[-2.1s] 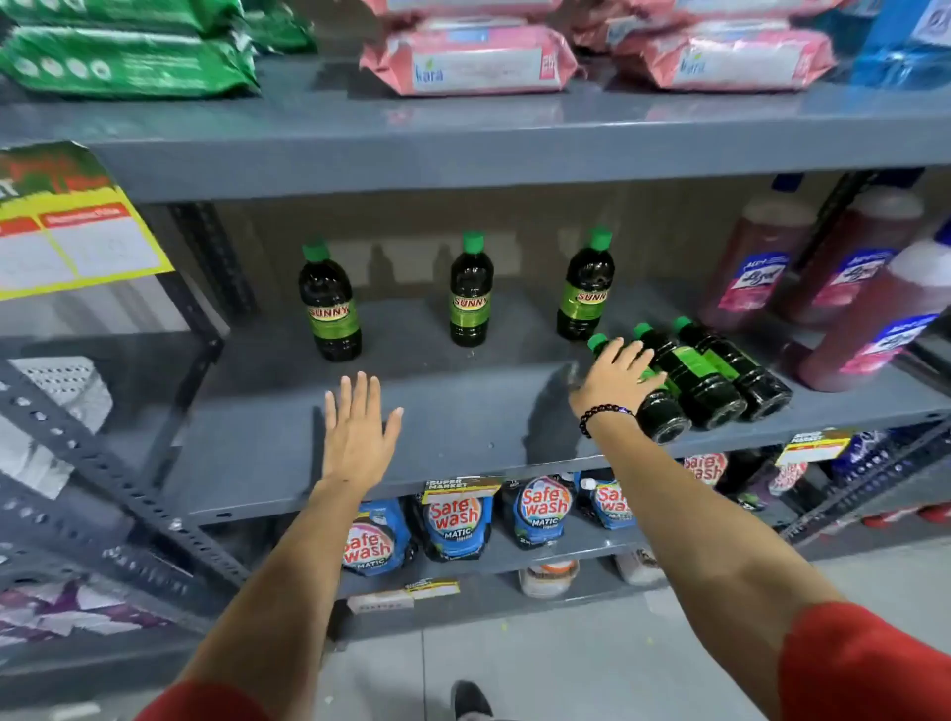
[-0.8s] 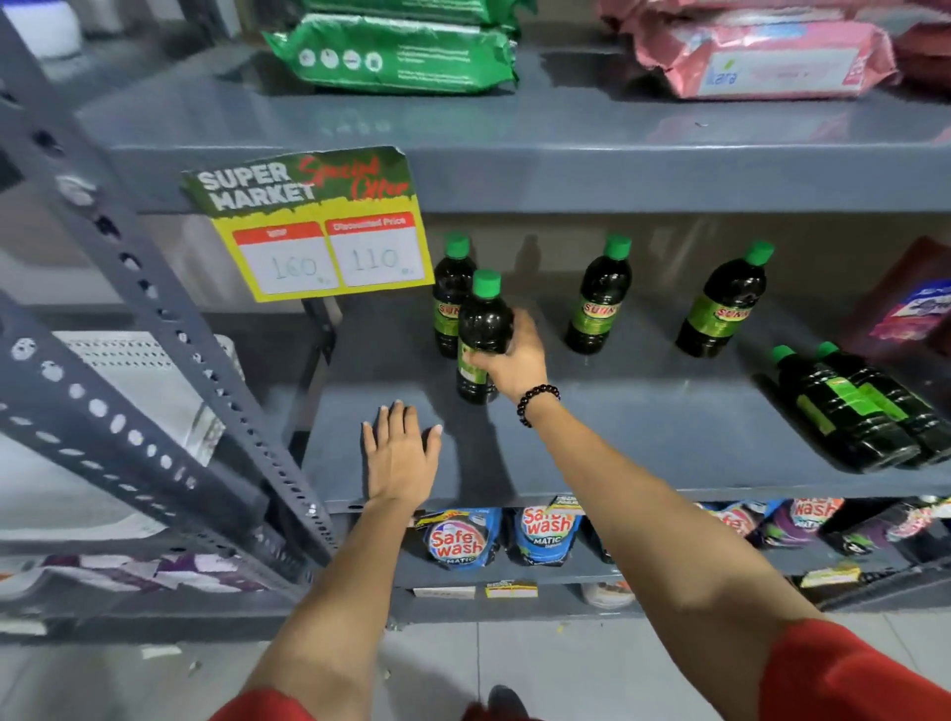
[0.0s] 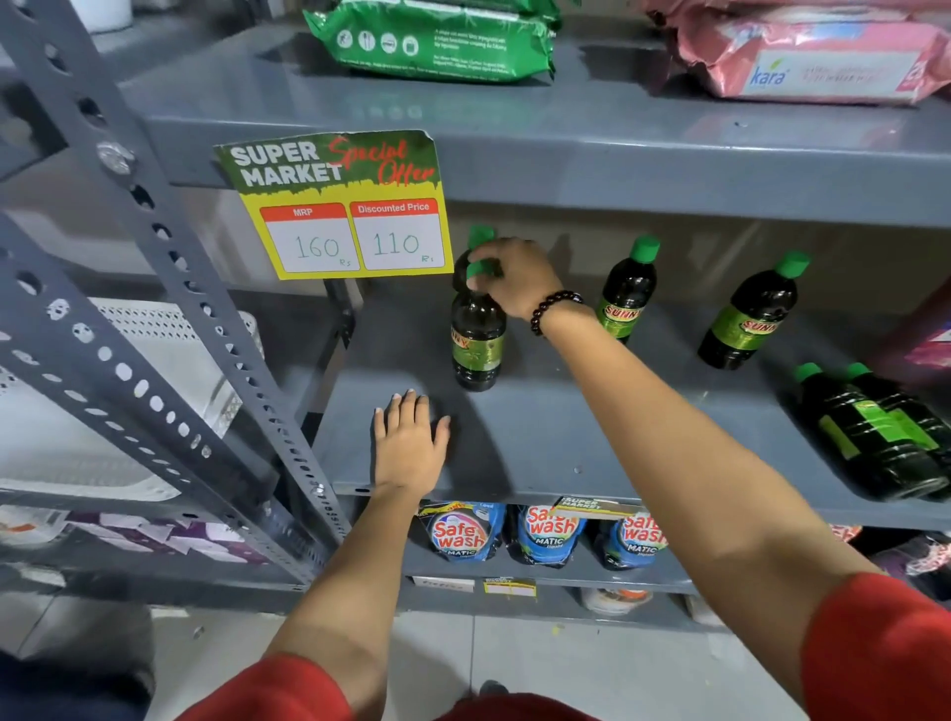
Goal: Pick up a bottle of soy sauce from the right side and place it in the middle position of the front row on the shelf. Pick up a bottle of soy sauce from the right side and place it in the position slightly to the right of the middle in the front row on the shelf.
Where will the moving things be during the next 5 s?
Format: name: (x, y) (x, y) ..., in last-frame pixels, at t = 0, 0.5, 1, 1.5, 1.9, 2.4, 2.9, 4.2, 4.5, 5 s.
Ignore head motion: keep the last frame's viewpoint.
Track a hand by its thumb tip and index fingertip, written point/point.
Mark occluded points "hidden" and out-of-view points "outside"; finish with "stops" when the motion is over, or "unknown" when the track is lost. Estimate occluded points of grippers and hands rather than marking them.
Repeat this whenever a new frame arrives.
dark bottle with green cap and label: (865, 434) (865, 434) (865, 434) (865, 434) (865, 428) (838, 414) (642, 350) (630, 337) stops
left hand: (441, 418)/(420, 396) (440, 417)/(420, 394) (457, 419)/(436, 400) (577, 420)/(549, 392) (574, 422)/(548, 396) (575, 422)/(550, 397) (572, 421)/(548, 396) (575, 421)/(550, 397) (577, 421)/(550, 397) (649, 430)/(625, 409)
right hand: (476, 277)/(473, 262) (479, 282)/(463, 258) (488, 287)/(488, 242) (767, 391)/(800, 366) (850, 424)/(878, 407) (807, 416)/(882, 405) (633, 368)/(662, 345) (652, 288)/(647, 266) (652, 288)/(647, 264) (781, 336)/(799, 318)

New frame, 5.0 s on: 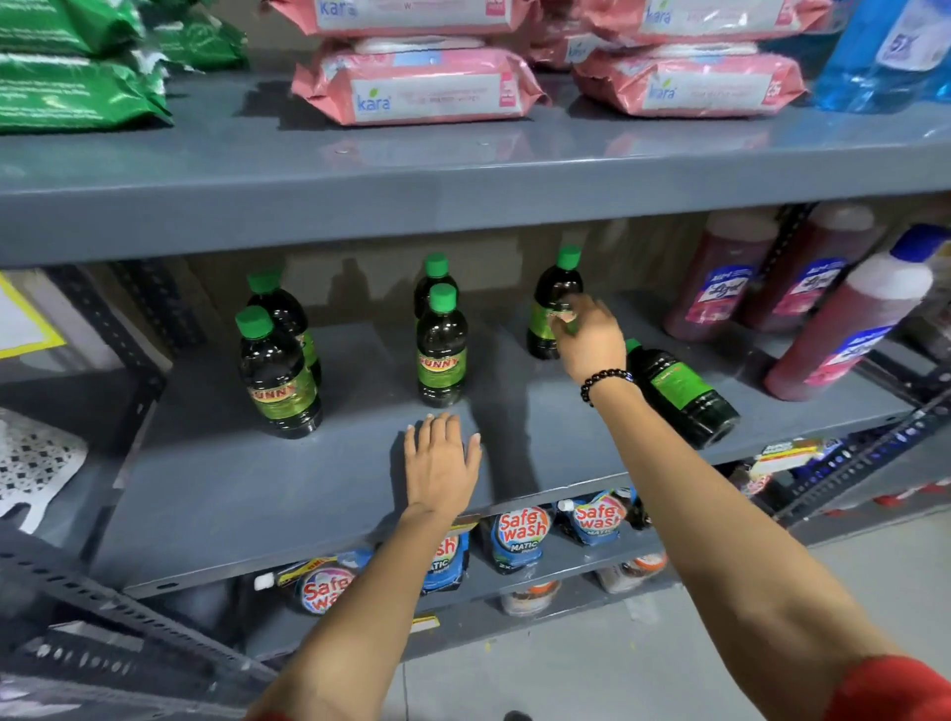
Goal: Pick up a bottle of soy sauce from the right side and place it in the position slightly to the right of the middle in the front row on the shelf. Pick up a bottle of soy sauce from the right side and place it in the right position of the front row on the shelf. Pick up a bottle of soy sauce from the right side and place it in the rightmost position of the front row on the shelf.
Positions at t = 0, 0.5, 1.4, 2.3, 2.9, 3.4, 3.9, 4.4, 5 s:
dark bottle with green cap and label: (681, 392) (701, 380) (592, 333) (581, 333) (575, 332) (581, 341) (618, 390) stops
left hand: (477, 436)/(456, 420) (524, 423)/(497, 413) (522, 421)/(495, 407) (522, 421)/(495, 410) (520, 418)/(493, 407) (503, 425)/(477, 415) (503, 429)/(477, 421) (464, 442)/(444, 431) (377, 447)/(356, 436)
right hand: (564, 324)/(578, 304) (656, 397)/(697, 355) (560, 318)/(587, 297) (585, 286)/(574, 268) (559, 347)/(613, 315) (561, 378)/(584, 361) (594, 430)/(614, 400) (597, 438)/(630, 428) (417, 389)/(467, 362)

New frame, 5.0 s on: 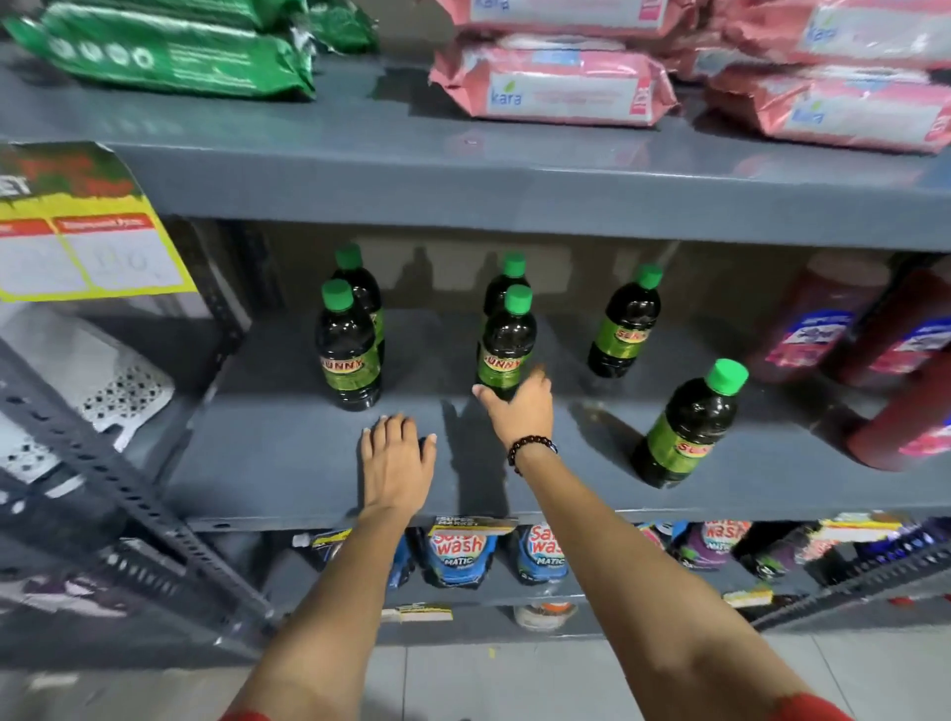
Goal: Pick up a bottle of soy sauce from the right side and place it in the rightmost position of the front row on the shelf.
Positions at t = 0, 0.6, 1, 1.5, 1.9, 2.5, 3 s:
dark bottle with green cap and label: (348, 349) (348, 349) (348, 349) (348, 349) (348, 349) (339, 373) (329, 419)
dark bottle with green cap and label: (507, 346) (515, 379) (530, 420) (522, 421) stops
left hand: (427, 435)/(408, 420) (427, 440)/(407, 429) (427, 442)/(407, 430) (382, 439)/(364, 428) (298, 445)/(279, 432) stops
right hand: (475, 385)/(527, 366) (495, 416)/(525, 399) (502, 459)/(535, 430) (452, 432)/(476, 426) (321, 385)/(383, 356) (316, 395)/(354, 377) (298, 451)/(345, 408)

